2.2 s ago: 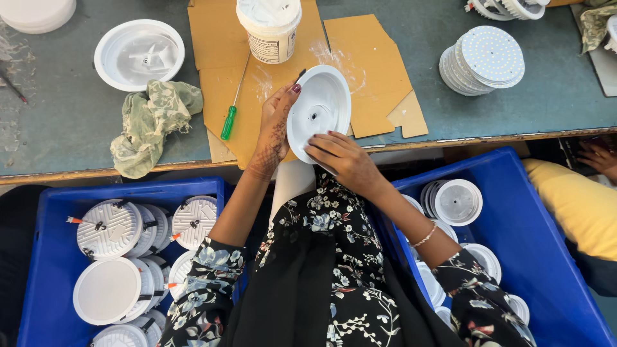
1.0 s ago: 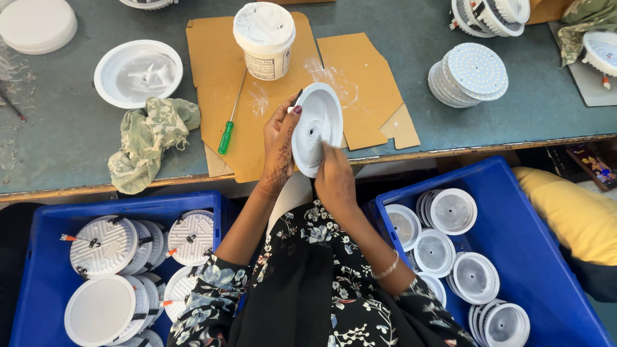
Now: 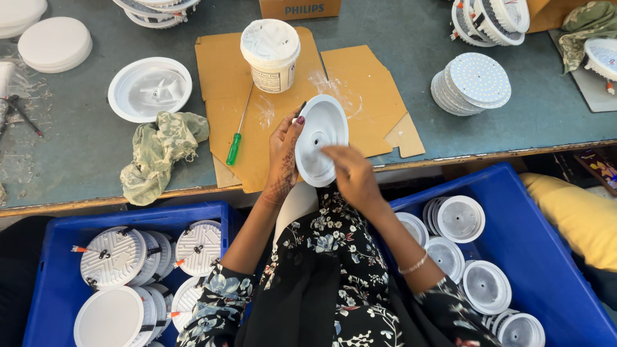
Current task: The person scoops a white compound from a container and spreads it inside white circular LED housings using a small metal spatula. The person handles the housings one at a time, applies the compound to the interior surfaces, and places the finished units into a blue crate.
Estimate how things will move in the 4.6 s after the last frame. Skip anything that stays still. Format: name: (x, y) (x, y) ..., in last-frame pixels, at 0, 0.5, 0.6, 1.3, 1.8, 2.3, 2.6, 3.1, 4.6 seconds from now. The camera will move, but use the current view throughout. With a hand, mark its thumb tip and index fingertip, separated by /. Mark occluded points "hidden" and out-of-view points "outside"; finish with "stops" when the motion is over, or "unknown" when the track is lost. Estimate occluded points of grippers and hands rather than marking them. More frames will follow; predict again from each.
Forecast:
small metal spatula: (330, 158) (321, 181) (340, 157) (411, 136) (485, 165) (517, 182) (511, 182) (322, 30) (293, 38)
white round LED housing: (321, 141) (319, 139) (319, 139) (341, 124) (344, 118) stops
round LED circuit board: (479, 79) (479, 79) (479, 79) (479, 79) (479, 79) (479, 79) (494, 36) (268, 108) (268, 107)
left hand: (299, 121)/(304, 109) (294, 119)/(301, 111) (294, 118)/(300, 112) (306, 98)/(319, 94) (394, 91)/(374, 64) (497, 108)/(497, 41) (491, 52)/(465, 12) (225, 109)/(268, 87) (231, 109)/(274, 91)
right hand: (337, 161)/(322, 148) (329, 180)/(320, 164) (340, 161)/(332, 148) (410, 139)/(406, 130) (484, 167)/(483, 158) (515, 184)/(517, 177) (512, 184)/(510, 178) (321, 34)/(323, 23) (290, 43)/(286, 34)

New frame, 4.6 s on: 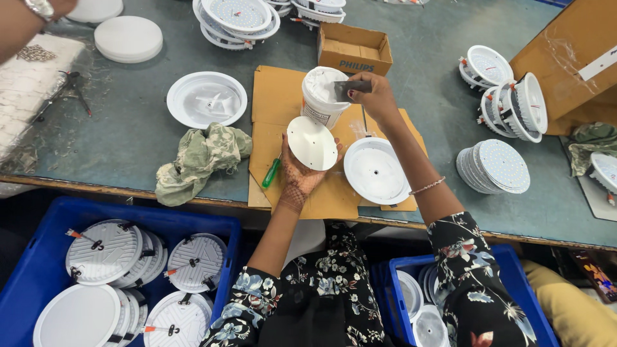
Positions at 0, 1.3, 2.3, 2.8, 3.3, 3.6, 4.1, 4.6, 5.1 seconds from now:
small metal spatula: (353, 90) (308, 143) (360, 188) (382, 177) (385, 195) (390, 181) (375, 221) (368, 237) (370, 212)
round LED circuit board: (312, 143) (308, 142) (338, 174) (354, 186) (360, 188) (359, 188) (355, 190) (351, 193) (349, 190)
left hand: (281, 136)/(321, 129) (280, 138)/(310, 129) (321, 170)/(339, 171) (351, 200)/(358, 158) (363, 191)/(364, 159) (346, 179)/(360, 176) (335, 169)/(363, 173) (328, 168)/(359, 170) (327, 172)/(356, 173)
right hand: (349, 94)/(348, 85) (312, 159)/(305, 138) (358, 185)/(353, 167) (375, 177)/(383, 174) (377, 197)/(380, 184) (384, 181)/(385, 167) (371, 214)/(366, 200) (366, 229)/(358, 218) (373, 215)/(368, 199)

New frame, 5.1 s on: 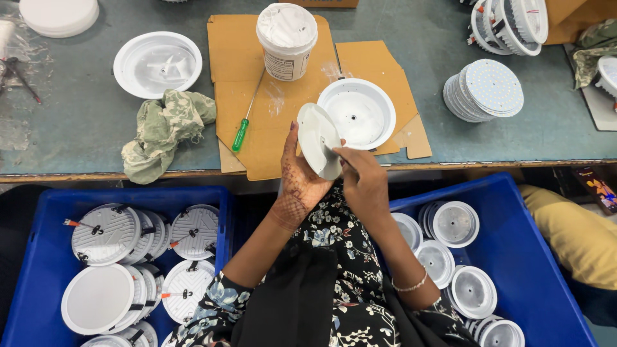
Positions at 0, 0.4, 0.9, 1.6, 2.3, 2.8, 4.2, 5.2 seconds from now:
small metal spatula: (339, 160) (350, 157) (362, 174) (355, 125) (332, 136) (347, 120) (504, 177) (529, 209)
round LED circuit board: (319, 141) (324, 141) (319, 144) (322, 137) (318, 130) (326, 134) (355, 117) hidden
left hand: (289, 125)/(325, 121) (290, 127)/(326, 119) (279, 127)/(332, 122) (299, 138)/(326, 120) (291, 131)/(324, 112) (296, 129)/(329, 118) (331, 121)/(311, 108) outside
right hand: (344, 162)/(336, 147) (348, 157)/(338, 143) (356, 171)/(347, 158) (347, 128)/(351, 122) (335, 141)/(328, 122) (345, 121)/(341, 104) (499, 175)/(504, 170) (524, 209)/(527, 205)

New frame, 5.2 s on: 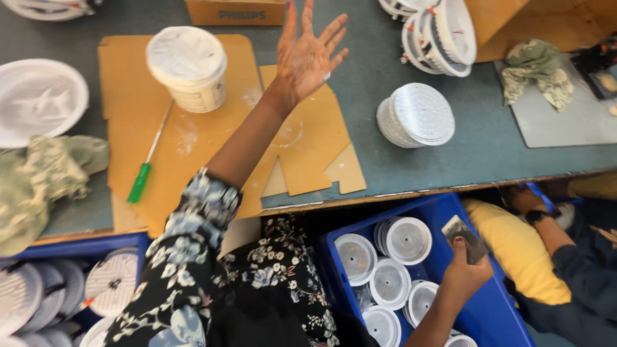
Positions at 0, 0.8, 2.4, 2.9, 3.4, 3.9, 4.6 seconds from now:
small metal spatula: (465, 239) (430, 222) (406, 331) (404, 323) (403, 327) (472, 227) (228, 41)
white round LED housing: (380, 328) (380, 328) (380, 328) (384, 330) (389, 321) (443, 213) (244, 148)
left hand: outside (38, 163)/outside unknown
right hand: (460, 239)/(464, 234) (424, 226)/(429, 220) (402, 321)/(406, 318) (392, 317)/(396, 314) (396, 318)/(409, 325) (457, 224)/(461, 225) (226, 48)/(228, 41)

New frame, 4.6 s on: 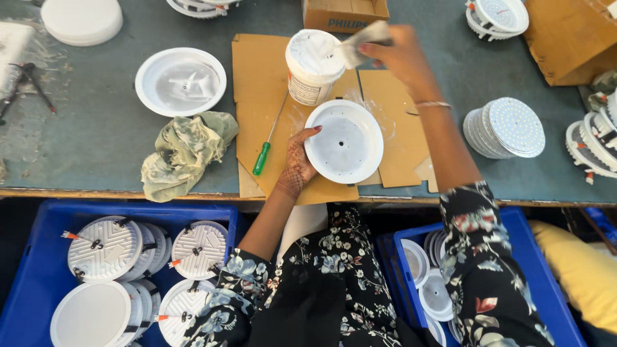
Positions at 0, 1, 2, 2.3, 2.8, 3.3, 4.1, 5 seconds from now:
small metal spatula: (362, 44) (315, 49) (315, 38) (319, 34) (306, 46) (311, 47) (369, 77) (377, 151)
white round LED housing: (343, 141) (342, 141) (342, 141) (342, 141) (342, 141) (342, 140) (336, 135) (353, 151)
left hand: (316, 129)/(327, 125) (312, 127)/(323, 123) (311, 126)/(323, 123) (310, 125)/(324, 122) (310, 125)/(325, 122) (311, 125)/(325, 121) (304, 120)/(319, 114) (336, 136)/(332, 114)
right hand: (360, 50)/(361, 44) (317, 55)/(302, 32) (307, 41)/(317, 19) (312, 37)/(320, 13) (305, 51)/(316, 29) (312, 54)/(320, 32) (375, 81)/(370, 68) (376, 157)/(373, 148)

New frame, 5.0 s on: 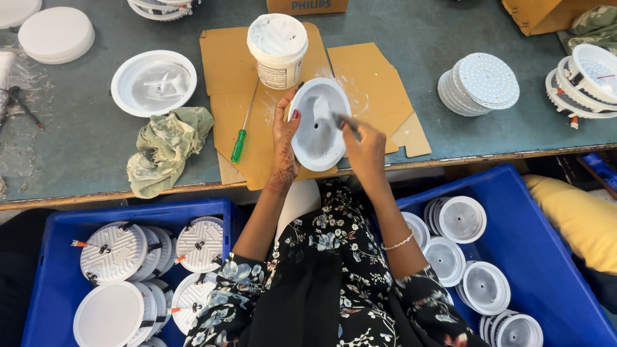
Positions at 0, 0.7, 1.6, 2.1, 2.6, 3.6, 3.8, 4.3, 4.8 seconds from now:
small metal spatula: (346, 122) (339, 123) (340, 136) (334, 166) (339, 157) (351, 122) (338, 120) (340, 119) (325, 180)
white round LED housing: (320, 124) (332, 132) (332, 131) (335, 138) (328, 135) (330, 141) (329, 140) (325, 138) (326, 136)
left hand: (299, 112)/(296, 92) (324, 109)/(322, 93) (318, 103)/(318, 92) (330, 122)/(319, 102) (317, 119)/(305, 101) (325, 134)/(314, 106) (323, 130)/(314, 104) (309, 122)/(307, 102) (303, 112)/(308, 98)
right hand: (345, 128)/(342, 119) (334, 124)/(330, 110) (350, 147)/(343, 133) (332, 167)/(330, 154) (343, 160)/(335, 148) (342, 125)/(347, 127) (331, 125)/(334, 120) (334, 121)/(338, 120) (322, 178)/(315, 162)

